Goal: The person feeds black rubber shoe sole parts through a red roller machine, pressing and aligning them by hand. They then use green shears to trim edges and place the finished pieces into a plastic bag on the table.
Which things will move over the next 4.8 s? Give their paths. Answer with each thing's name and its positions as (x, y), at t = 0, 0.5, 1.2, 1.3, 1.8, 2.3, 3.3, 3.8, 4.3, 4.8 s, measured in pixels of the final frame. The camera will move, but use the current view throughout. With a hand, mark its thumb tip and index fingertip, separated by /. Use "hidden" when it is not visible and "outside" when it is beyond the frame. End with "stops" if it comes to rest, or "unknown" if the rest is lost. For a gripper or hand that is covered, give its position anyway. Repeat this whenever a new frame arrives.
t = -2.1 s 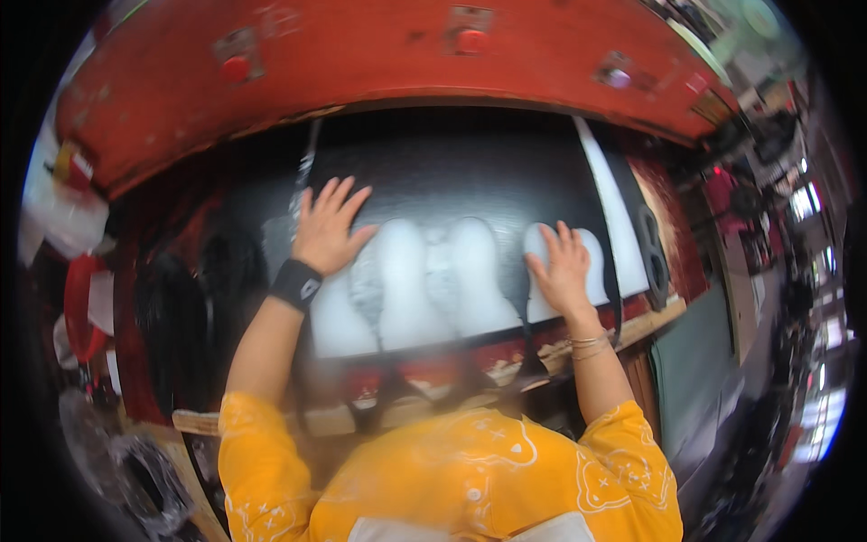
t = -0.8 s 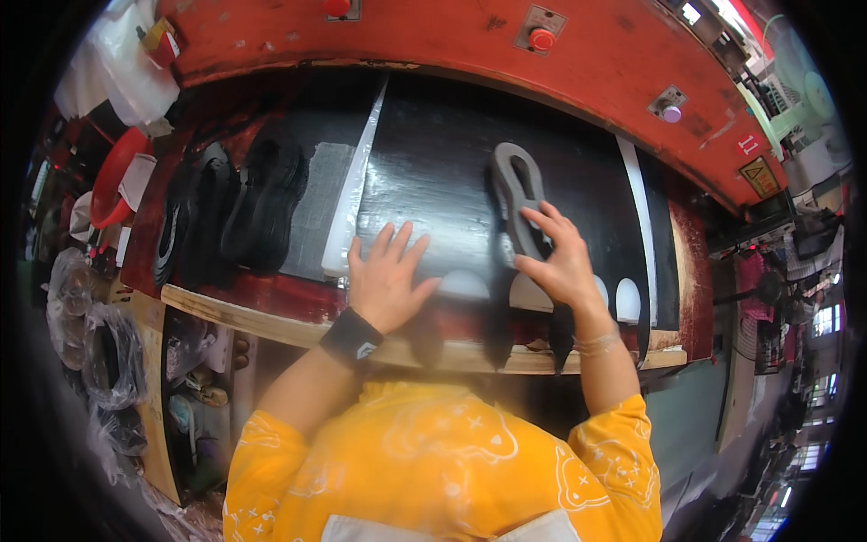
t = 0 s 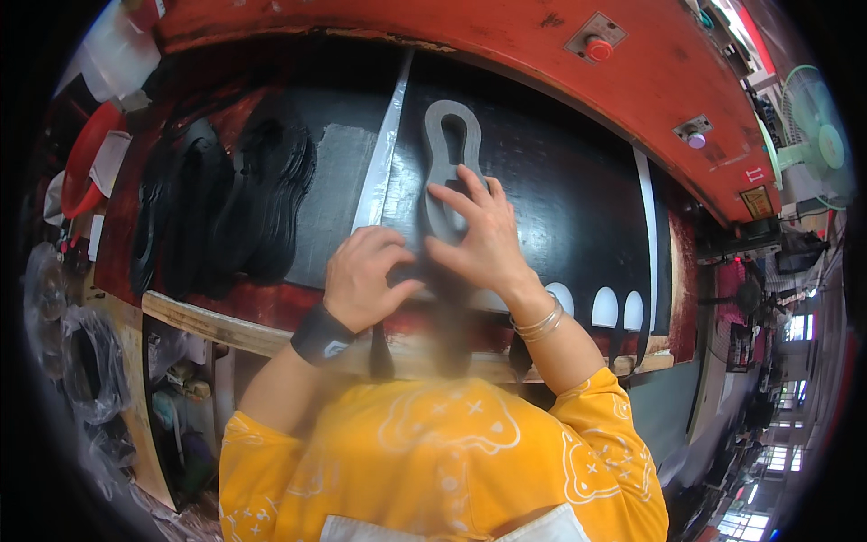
grey sole-shaped cutting die: (451, 173) (433, 159) (456, 89) (456, 89) hidden hidden (498, 148) (507, 108) stops
large black rubber sheet: (508, 203) (502, 176) (545, 132) stops
red sliding press tray with wooden edge: (420, 336) (420, 336) (441, 242) (445, 226) (467, 173) (471, 167) (471, 283) (471, 283) (517, 204) (518, 172)
left hand: (412, 283)/(406, 257) (410, 265)/(394, 253) (465, 221)/(460, 199) (466, 201)/(461, 182) (471, 145)/(466, 131) (471, 148)/(468, 131) (454, 246)/(426, 184) (452, 235)/(445, 197) (502, 222)/(499, 211) (510, 182)/(503, 181)
right hand: (436, 242)/(436, 191) (416, 230)/(420, 177) (631, 138)/(651, 130) (690, 140)/(710, 149) (639, 166)/(647, 158) (563, 210)/(579, 175) (495, 215)/(493, 159) (535, 186)/(550, 146) (702, 125)/(718, 142) (563, 222)/(569, 193)

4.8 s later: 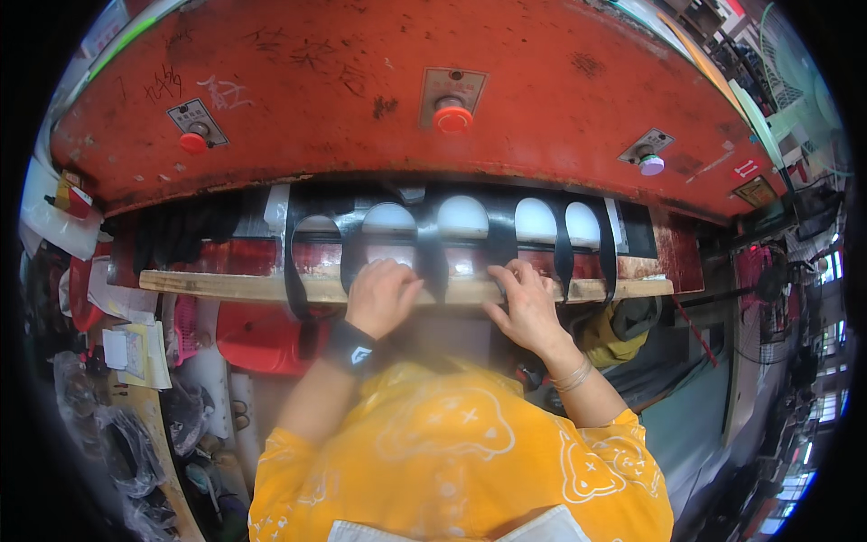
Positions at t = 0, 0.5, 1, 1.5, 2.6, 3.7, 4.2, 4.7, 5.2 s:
grey sole-shaped cutting die: (397, 200) (397, 200) (392, 252) (450, 254) hidden (452, 239) (511, 259) (534, 213) (534, 213)
red sliding press tray with wooden edge: (420, 274) (409, 315) (394, 409) (394, 409) (448, 259) (437, 405) (437, 405) (447, 337) (467, 258)
left hand: (417, 283)/(409, 283) (416, 325)/(408, 325) (389, 356)/(357, 301) (382, 358)/(358, 312) (406, 261)/(404, 237) (422, 354)/(418, 304) (421, 373)/(416, 327) (440, 352)/(442, 337) (435, 274)/(432, 269)
right hand: (493, 307)/(495, 272) (504, 316)/(511, 293) (401, 320)/(390, 261) (454, 317)/(451, 272) (530, 259)/(532, 247) (448, 297)/(451, 242) (506, 312)/(508, 266) (580, 199)/(617, 183) (631, 186)/(660, 187)

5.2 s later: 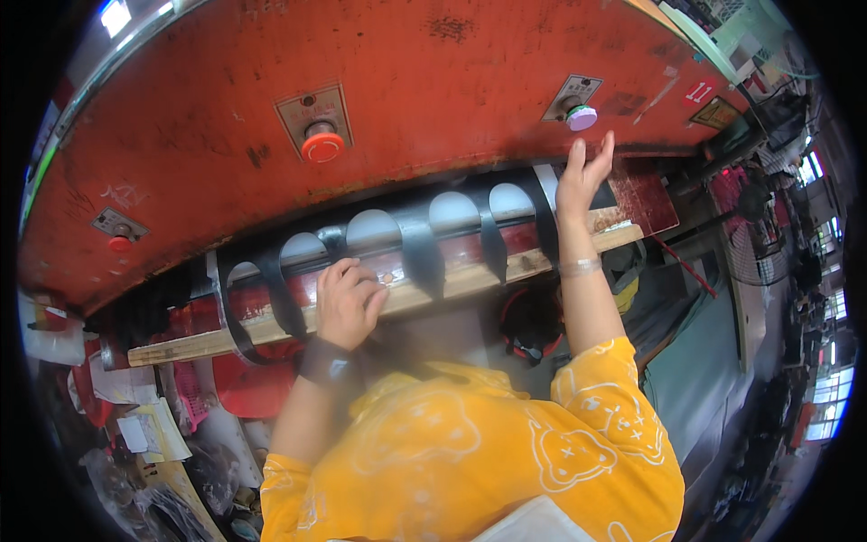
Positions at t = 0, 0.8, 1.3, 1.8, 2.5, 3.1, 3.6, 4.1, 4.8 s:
grey sole-shaped cutting die: (444, 220) (444, 220) (452, 247) (515, 235) hidden hidden (503, 186) (530, 233) (620, 282)
large black rubber sheet: (400, 220) (400, 220) (400, 220) (400, 220) (400, 220) (400, 220) (400, 220) (400, 220) (429, 298)
red sliding press tray with wooden edge: (400, 278) (407, 308) (425, 407) (425, 407) (402, 300) (414, 271) (425, 307) (429, 402) (429, 402)
left hand: (382, 294)/(379, 290) (392, 323)/(389, 320) (401, 387)/(390, 344) (393, 393)/(384, 357) (349, 308)/(346, 299) (337, 294)/(334, 270) (360, 356)/(352, 328) (239, 401)/(222, 387) (233, 399)/(222, 383)
right hand: (571, 144)/(607, 135) (558, 240)/(569, 253) (464, 292)/(460, 235) (530, 264)/(539, 227) (570, 92)/(621, 89) (550, 239)/(555, 242) (556, 243)/(569, 232) (538, 285)/(545, 240) (598, 347)/(593, 345)

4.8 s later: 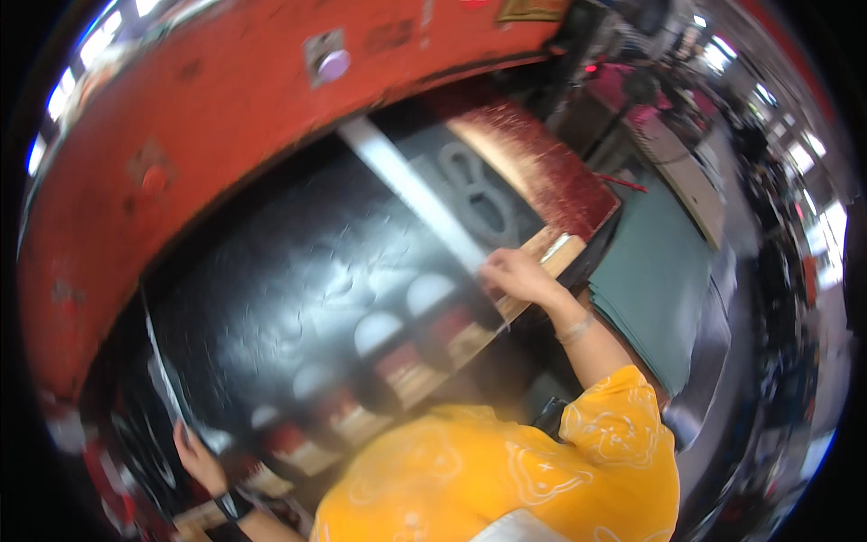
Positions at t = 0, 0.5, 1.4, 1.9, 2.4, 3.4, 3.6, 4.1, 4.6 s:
grey sole-shaped cutting die: (477, 192) (477, 192) (382, 193) (214, 332) (206, 315) hidden hidden (201, 256) (204, 314)
large black rubber sheet: (318, 291) (311, 306) (326, 331) (320, 346) (315, 333) stops
red sliding press tray with wooden edge: (386, 396) (386, 396) (386, 396) (386, 396) (386, 396) (312, 316) (307, 316) (321, 354) (375, 417)
left hand: (187, 434)/(178, 423) (193, 435)/(181, 426) (227, 389)/(190, 375) (230, 389)/(179, 381) (209, 382)/(168, 369) (171, 354)/(158, 355) (167, 353)/(155, 355) (181, 382)/(160, 381) (212, 372)/(173, 363)
right hand: (485, 268)/(487, 270) (486, 315)/(492, 316) (417, 238)/(400, 191) (258, 335)/(217, 332) (240, 312)/(207, 293) (416, 167)/(422, 163) (424, 202)/(431, 203) (424, 192)/(429, 189) (235, 324)/(201, 286)

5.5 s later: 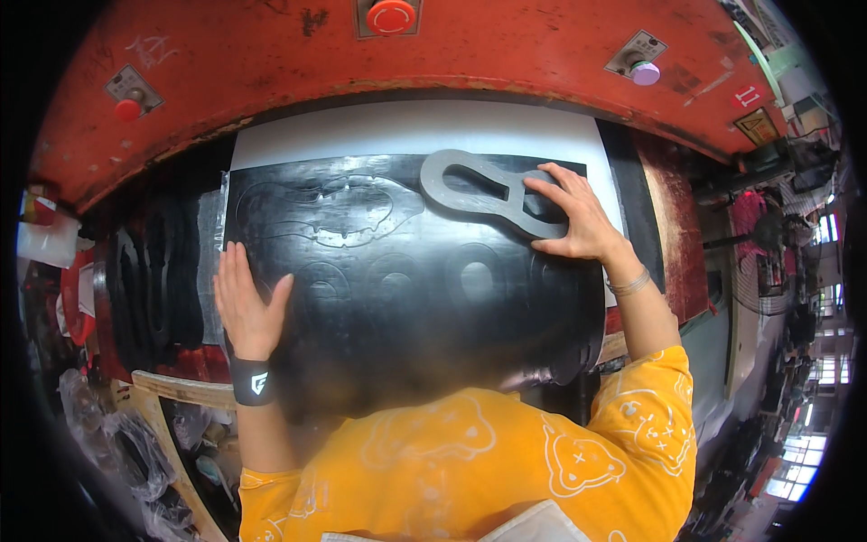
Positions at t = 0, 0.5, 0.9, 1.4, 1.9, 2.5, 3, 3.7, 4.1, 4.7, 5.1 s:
grey sole-shaped cutting die: (499, 194) (498, 195) (503, 196) (504, 194) (540, 211) hidden hidden (518, 374) (569, 381) (653, 402) (653, 402)
large black rubber sheet: (413, 278) (413, 278) (413, 278) (413, 278) (413, 278) (413, 278) (413, 278) (413, 278) (413, 278) (413, 278) (450, 402)
red sliding press tray with wooden edge: (406, 382) (406, 382) (406, 382) (406, 382) (415, 341) (421, 306) (427, 294) (424, 332) stops
left hand: (283, 277)/(237, 244) (278, 280)/(234, 245) (327, 240)/(323, 184) (401, 208)/(405, 148) (290, 318)/(261, 280) (213, 355)/(201, 339) (217, 347)/(207, 333) (399, 418)/(392, 390) (406, 425)/(400, 401) (581, 392)/(588, 355) (586, 390)/(587, 353)
right hand: (541, 243)/(530, 182) (547, 241)/(544, 177) (619, 203)/(603, 182) (586, 208)/(584, 185) (679, 200)/(705, 191) (638, 290)/(639, 282) (602, 331)/(601, 325) (516, 385)/(533, 332) (565, 391)/(590, 343) (606, 364)/(610, 339) (621, 390)/(594, 389)

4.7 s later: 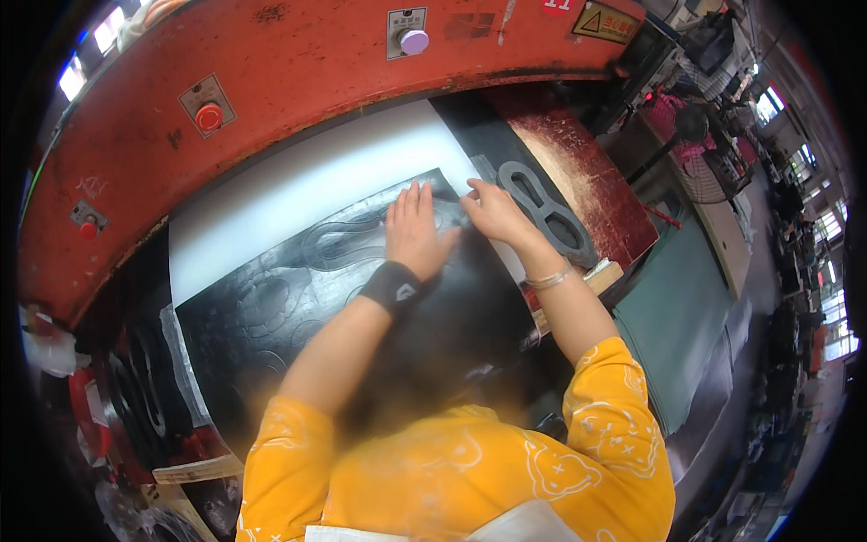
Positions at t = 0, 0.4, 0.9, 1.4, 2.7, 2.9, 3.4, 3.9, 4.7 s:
large black rubber sheet: (366, 312) (357, 310) (344, 323) (334, 328) (284, 232) (322, 188) (325, 198) (326, 190) (318, 184)
black rubber sole piece: (379, 233) (378, 225) (130, 234) hidden hidden hidden hidden hidden hidden
black rubber sole piece: (251, 301) (251, 301) (251, 301) (232, 305) hidden hidden hidden hidden hidden
black rubber sole piece: hidden hidden (467, 292) (467, 292) (467, 292) (467, 292) (467, 292) (413, 163) (373, 214)
left hand: (452, 230)/(423, 183) (445, 217)/(414, 177) (97, 264)/(105, 243) (308, 289)/(284, 260) (243, 190)/(248, 150) (278, 199)/(295, 165) (345, 150)/(376, 116) (412, 221)/(426, 170) (346, 220)/(376, 178)
right hand: (466, 200)/(469, 187) (462, 188)/(447, 209) (445, 184)/(445, 171) (319, 256)/(341, 259) (311, 123)/(308, 110) (446, 135)/(444, 139) (458, 186)/(456, 190) (441, 192)/(441, 202) (404, 202)/(412, 210)

